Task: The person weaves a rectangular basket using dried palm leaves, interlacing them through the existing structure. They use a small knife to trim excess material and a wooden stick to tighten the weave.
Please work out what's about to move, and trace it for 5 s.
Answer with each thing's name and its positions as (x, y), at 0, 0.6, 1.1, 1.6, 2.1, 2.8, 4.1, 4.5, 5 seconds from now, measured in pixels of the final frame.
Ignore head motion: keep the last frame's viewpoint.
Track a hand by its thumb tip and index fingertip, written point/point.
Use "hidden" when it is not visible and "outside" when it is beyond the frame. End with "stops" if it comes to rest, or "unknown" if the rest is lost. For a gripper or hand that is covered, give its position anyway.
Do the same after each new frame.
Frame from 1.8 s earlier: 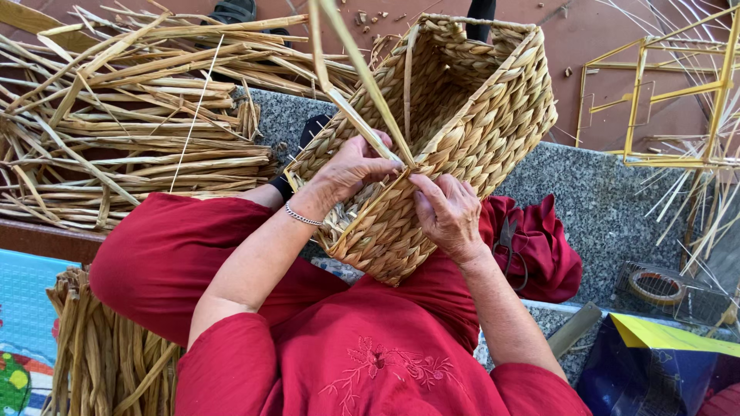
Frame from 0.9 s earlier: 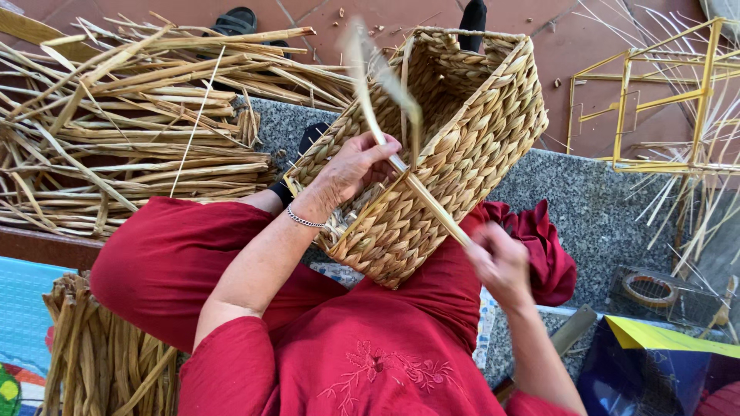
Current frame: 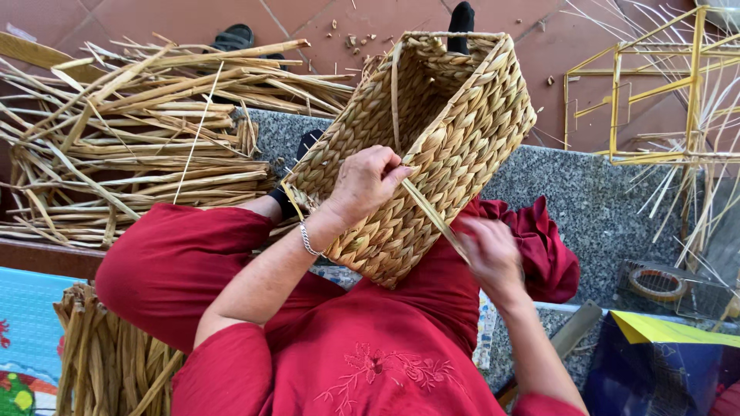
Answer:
rectangular woven basket: (412, 150) (410, 152) (407, 146) (406, 146) (402, 144) stops
long dried leaf weaving strand: (442, 226) (433, 243) (376, 225) (241, 116) (235, 125) (296, 80) (347, 69) (380, 150) (475, 257)
left hand: (409, 172)/(394, 170) (404, 168)/(393, 170) (379, 162)/(382, 156) (209, 93)/(227, 98) (161, 91)/(152, 81) (280, 118)/(307, 142) (378, 168)/(387, 159) (383, 175)/(388, 169) (384, 179)/(393, 164)
right hand: (463, 238)/(467, 224) (412, 225)/(425, 238) (405, 183)/(398, 172) (397, 171)/(400, 153) (395, 201)/(386, 183) (394, 195)/(388, 180) (386, 187)/(395, 183) (467, 253)/(472, 257) (561, 329)/(575, 326)

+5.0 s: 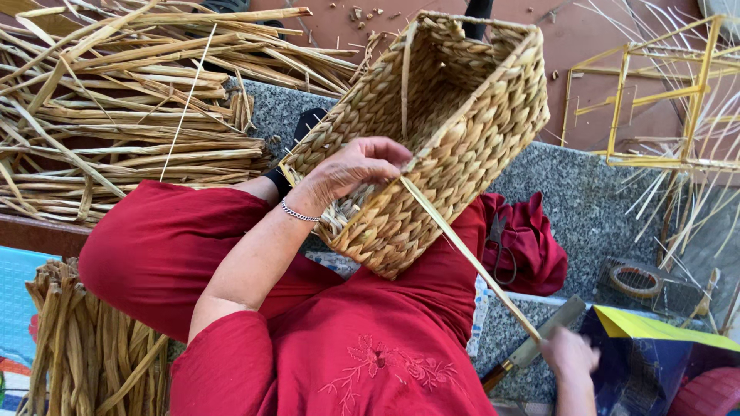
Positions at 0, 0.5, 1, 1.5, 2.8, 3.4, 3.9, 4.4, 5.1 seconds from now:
long dried leaf weaving strand: (472, 259) (409, 199) (416, 256) (394, 231) (261, 94) (306, 120) (359, 60) (376, 63) (402, 179)
left hand: (396, 173)/(406, 158) (399, 180)/(401, 155) (402, 179)/(397, 176) (405, 176)/(391, 178) (202, 44)/(201, 37) (267, 80)/(296, 105) (384, 166)/(384, 159) (389, 170)/(395, 162) (394, 174)/(399, 164)
right hand: (542, 333)/(555, 331) (412, 210)/(422, 211) (411, 231)/(420, 244) (412, 215)/(407, 227) (409, 197)/(407, 180) (407, 198)/(398, 182) (408, 194)/(403, 178) (406, 197)/(413, 177) (452, 261)/(456, 262)

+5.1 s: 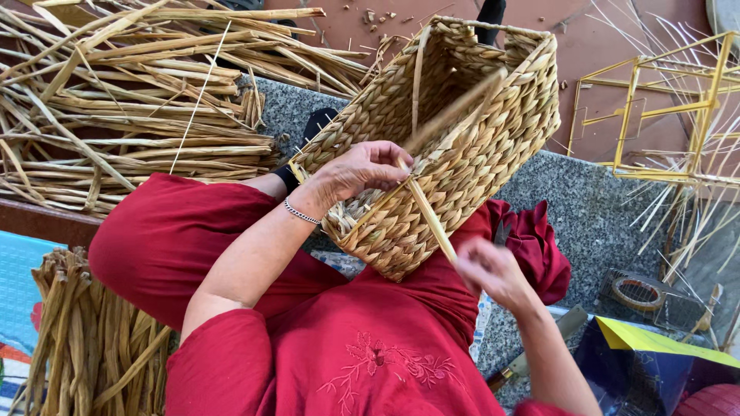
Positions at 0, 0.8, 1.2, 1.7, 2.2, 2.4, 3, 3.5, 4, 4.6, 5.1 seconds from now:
long dried leaf weaving strand: (410, 179) (467, 254) (421, 211) (416, 243) (391, 183) (399, 184) (298, 119) (256, 104) (303, 110) (342, 126) (354, 117)
left hand: (403, 175)/(408, 164) (413, 175)/(409, 174) (406, 182)/(406, 169) (406, 179)/(408, 163) (397, 162)/(399, 155) (370, 149)/(385, 152) (224, 71)/(223, 70) (212, 112)/(197, 74) (293, 111)/(321, 127) (379, 165)/(379, 159) (397, 177)/(393, 163)
right hand: (458, 263)/(462, 264) (498, 278)/(499, 266) (413, 219)/(427, 232) (404, 234)/(410, 246) (417, 178)/(418, 158) (409, 174)/(409, 165) (410, 185)/(417, 158) (413, 196)/(405, 180) (410, 196)/(403, 178) (405, 198)/(403, 182) (399, 192)/(406, 182)

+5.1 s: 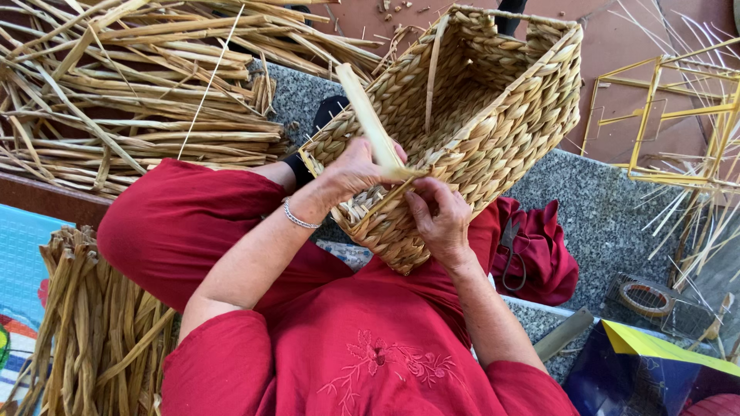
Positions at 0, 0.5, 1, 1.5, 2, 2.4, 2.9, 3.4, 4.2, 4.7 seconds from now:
rectangular woven basket: (444, 134) (444, 133) (444, 133) (446, 136) (452, 133) (451, 128) (449, 132) (454, 132) (460, 135) (459, 129)
long dried leaf weaving strand: (365, 113) (349, 110) (408, 174) (466, 267) (432, 223) (426, 258) (405, 211) (320, 98) (302, 110) (344, 130)
left hand: (407, 176)/(403, 161) (409, 175)/(410, 167) (409, 181)/(408, 171) (410, 189)/(411, 176) (410, 185)/(405, 183) (412, 181)/(406, 181) (414, 173)/(402, 176) (270, 51)/(292, 67) (198, 37)/(189, 11) (357, 122)/(367, 141)
right hand: (408, 192)/(416, 182) (411, 186)/(416, 185) (477, 282)/(481, 279) (511, 351)/(521, 339) (427, 225)/(432, 236) (412, 241)/(419, 251) (429, 198)/(425, 189) (428, 183)/(431, 154) (420, 209)/(413, 191) (417, 207)/(413, 187)

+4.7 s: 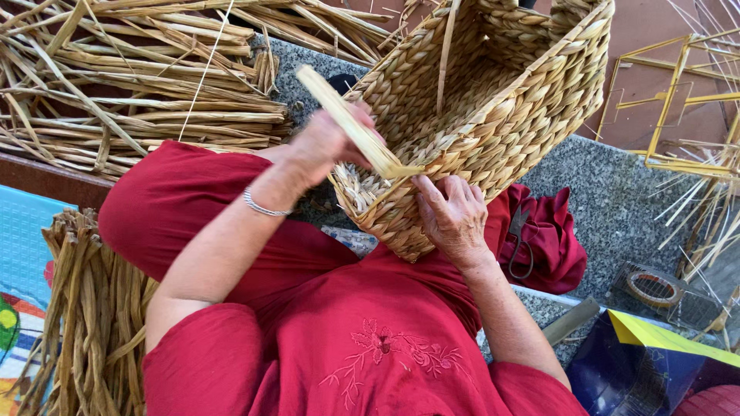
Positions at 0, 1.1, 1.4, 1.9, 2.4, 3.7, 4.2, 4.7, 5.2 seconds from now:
long dried leaf weaving strand: (345, 116) (363, 120) (382, 140) (466, 246) (445, 205) (346, 148) (261, 88) (286, 104) (361, 132)
left hand: (358, 107)/(369, 128) (402, 171)/(404, 159) (405, 161)/(408, 160) (411, 173)/(416, 159) (413, 181)/(421, 156) (312, 113)/(336, 117) (202, 50)/(151, 24) (194, 52)/(178, 44) (389, 149)/(389, 146)
right hand: (421, 195)/(417, 175) (411, 192)/(422, 174) (425, 192)/(432, 193) (512, 325)/(523, 331) (462, 232)/(466, 219) (418, 166)/(419, 148) (411, 196)/(411, 176) stops

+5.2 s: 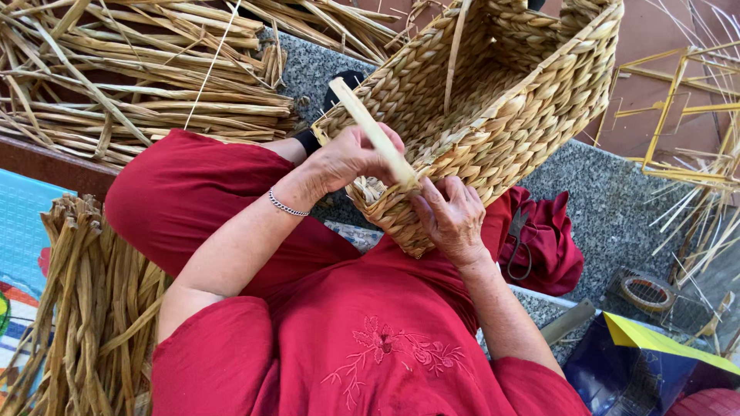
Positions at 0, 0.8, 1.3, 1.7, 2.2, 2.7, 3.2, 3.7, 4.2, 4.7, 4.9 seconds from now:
rectangular woven basket: (469, 113) (473, 112) (470, 112) (472, 110) (472, 113) (468, 109) (468, 110) (473, 121) (492, 96) stops
long dried leaf weaving strand: (372, 129) (388, 116) (379, 117) (376, 113) (406, 156) (409, 156) (444, 245) (460, 275) (459, 262) (431, 199) (431, 199)
left hand: (399, 148)/(399, 145) (412, 175)/(408, 154) (409, 169)/(411, 153) (409, 167)/(412, 160) (405, 171)/(401, 166) (410, 180)/(400, 146) (407, 181)/(397, 134) (425, 174)/(422, 142) (449, 140)/(448, 122) (433, 160)/(432, 148) (435, 156)/(431, 149)
right hand: (414, 197)/(421, 176) (420, 186)/(428, 172) (415, 184)/(426, 168) (416, 179)/(424, 175) (438, 214)/(446, 215) (495, 276)/(497, 271) (466, 295)/(474, 296) (461, 241)/(458, 227) (445, 186)/(450, 202) (424, 213)/(433, 230) (425, 215)/(433, 231)

